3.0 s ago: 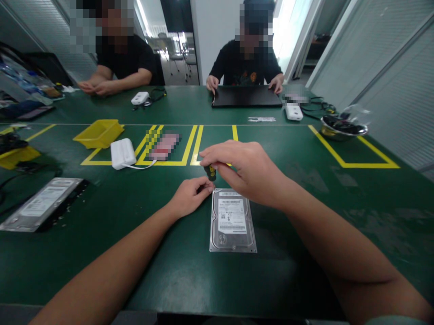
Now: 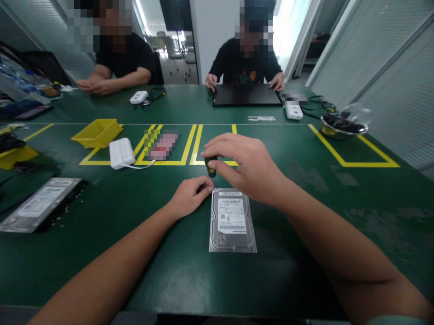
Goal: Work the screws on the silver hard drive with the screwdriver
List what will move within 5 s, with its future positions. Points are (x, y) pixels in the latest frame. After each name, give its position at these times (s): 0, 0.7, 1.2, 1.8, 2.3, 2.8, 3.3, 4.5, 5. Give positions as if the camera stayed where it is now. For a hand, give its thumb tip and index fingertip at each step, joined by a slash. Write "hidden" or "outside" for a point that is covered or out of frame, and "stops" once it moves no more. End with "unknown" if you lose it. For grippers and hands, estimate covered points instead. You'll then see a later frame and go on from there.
right hand: (214, 161)/(204, 160) (221, 157)/(201, 157) (210, 163)/(204, 156) (212, 158)/(201, 152) (222, 157)/(198, 157) (212, 160)/(199, 159) (200, 166)/(211, 161) (201, 162)/(214, 162) (205, 154)/(205, 163)

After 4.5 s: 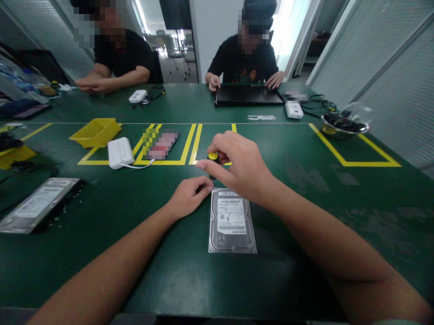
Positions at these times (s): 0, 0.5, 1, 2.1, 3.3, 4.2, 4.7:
right hand: (200, 162)/(213, 161) (204, 154)/(204, 163) (208, 154)/(208, 154) (211, 153)/(208, 156) (219, 155)/(206, 156) (200, 161)/(214, 158) (199, 164)/(212, 157)

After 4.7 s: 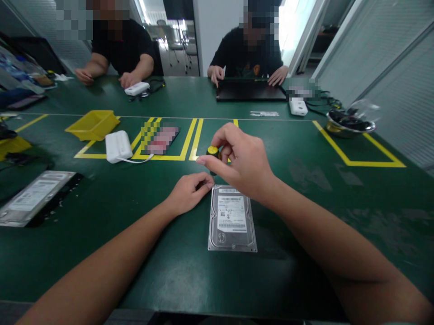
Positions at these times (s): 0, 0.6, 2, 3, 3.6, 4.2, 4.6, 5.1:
black and yellow screwdriver: (213, 162) (211, 159) (267, 185) (261, 177) (269, 180) stops
left hand: (213, 185)/(214, 185) (209, 183)/(211, 183) (228, 218)/(218, 175) (228, 216)/(218, 176) (229, 216)/(218, 175) (227, 213)/(215, 172) (223, 208)/(212, 170) (155, 206)/(136, 180)
right hand: (200, 159)/(215, 152) (196, 165)/(206, 159) (269, 199)/(256, 189) (267, 191)/(257, 183) (251, 249)/(243, 215) (241, 251)/(234, 222) stops

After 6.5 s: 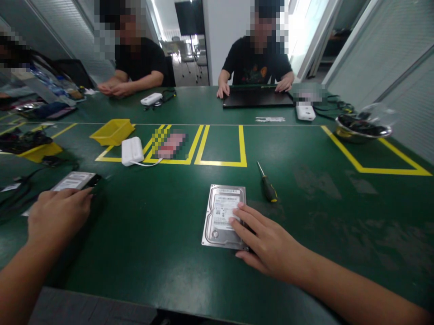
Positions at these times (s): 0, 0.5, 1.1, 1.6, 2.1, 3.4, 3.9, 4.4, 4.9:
left hand: (94, 198)/(90, 192) (97, 197)/(95, 195) (147, 177)/(145, 182) (214, 193)/(218, 193) (238, 184)/(240, 186) (243, 187)/(246, 188) (242, 189)/(244, 188) (245, 187)/(245, 186) (239, 194)/(239, 187)

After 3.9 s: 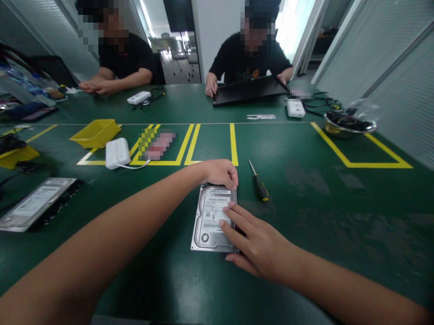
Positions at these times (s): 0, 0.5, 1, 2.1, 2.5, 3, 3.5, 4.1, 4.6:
black and yellow screwdriver: (259, 183) (259, 183) (259, 183) (267, 173) (297, 149) (251, 161) (244, 164) (243, 165) (240, 165)
left hand: (233, 190)/(234, 188) (235, 187)/(235, 186) (229, 195)/(229, 187) (230, 202)/(230, 191) stops

